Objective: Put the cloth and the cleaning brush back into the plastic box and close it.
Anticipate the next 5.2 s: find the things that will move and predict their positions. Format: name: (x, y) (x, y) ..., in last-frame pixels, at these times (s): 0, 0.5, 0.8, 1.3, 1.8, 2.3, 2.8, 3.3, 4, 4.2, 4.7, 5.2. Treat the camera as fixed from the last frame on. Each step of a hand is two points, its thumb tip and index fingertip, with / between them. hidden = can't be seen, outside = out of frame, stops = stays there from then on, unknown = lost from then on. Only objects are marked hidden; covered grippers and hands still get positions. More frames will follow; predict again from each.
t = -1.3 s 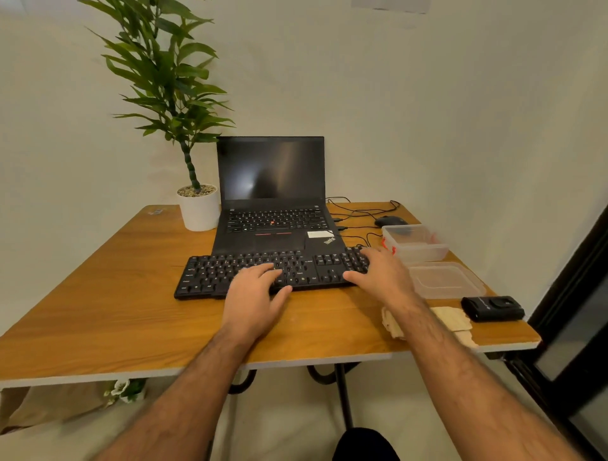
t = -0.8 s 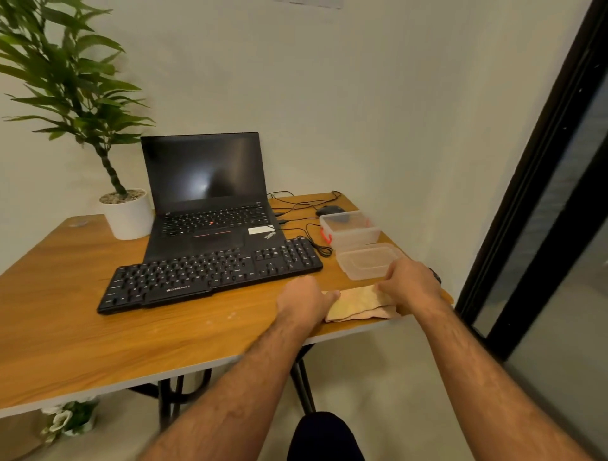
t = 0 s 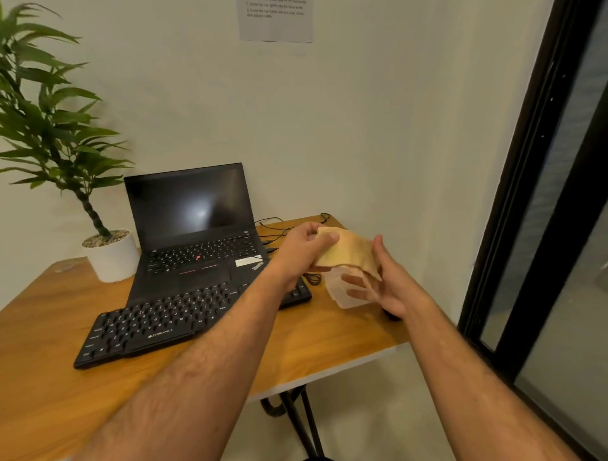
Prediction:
yellow cloth: (348, 251) (340, 230) (340, 237) (337, 254) (339, 253) (339, 259) stops
black cleaning brush: (392, 315) (392, 315) (392, 315) (392, 315) (392, 315) (392, 315) (407, 304) (396, 284) (331, 242) (332, 251) stops
clear plastic lid: (348, 290) (348, 290) (348, 290) (348, 290) (348, 290) (348, 290) (348, 290) (348, 290) (348, 290) (348, 290) (348, 290) (365, 286)
left hand: (335, 233)/(331, 230) (320, 231)/(311, 224) (324, 235)/(321, 231) (326, 256)/(319, 247) (319, 249)/(320, 247) (383, 268)/(374, 270) (400, 318)/(377, 294) (385, 296)/(373, 276) (327, 256)/(315, 245) (323, 260)/(311, 249) (327, 262)/(312, 253) (322, 284)/(320, 283)
right hand: (372, 236)/(346, 252) (354, 228)/(356, 227) (354, 233)/(358, 229) (356, 235)/(353, 231) (355, 239)/(352, 237) (389, 250)/(392, 248) (410, 288)/(421, 298) (405, 272)/(407, 279) (339, 237)/(345, 238) (340, 246)/(344, 243) (345, 247)/(348, 243) (400, 273)/(397, 275)

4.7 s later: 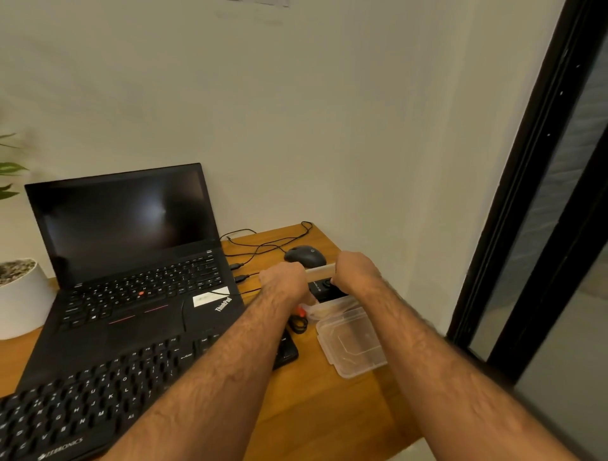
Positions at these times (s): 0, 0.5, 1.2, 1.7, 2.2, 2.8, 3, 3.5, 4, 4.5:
yellow cloth: (336, 305) (336, 305) (336, 305) (336, 305) (336, 305) (336, 305) (336, 305) (340, 323) hidden hidden
black cleaning brush: (325, 291) (327, 289) (327, 289) (327, 289) (327, 289) (327, 289) (327, 289) (339, 295) (347, 278) (352, 275)
clear plastic lid: (354, 342) (373, 344) (354, 267) (333, 273) (334, 281) (334, 283) (334, 286) (342, 298) (351, 277) (353, 274)
clear plastic box with red latch: (328, 297) (328, 297) (328, 297) (328, 297) (328, 297) (334, 298) (335, 300) (342, 310) (351, 289) (354, 286)
left hand: (315, 297)/(294, 285) (311, 333)/(307, 329) (301, 268)/(302, 266) (303, 285)/(295, 275) (303, 295)/(306, 300) (310, 296)/(303, 298) (310, 301)/(301, 298) (310, 297)/(302, 295) (336, 286)/(331, 279) (340, 283)/(338, 272)
right hand: (337, 276)/(340, 269) (410, 312)/(408, 316) (397, 227)/(393, 253) (370, 270)/(366, 257) (369, 278)/(367, 264) (369, 280)/(366, 269) (370, 280)/(363, 273) (378, 274)/(384, 290) (368, 277)/(375, 265) (372, 275)/(381, 265)

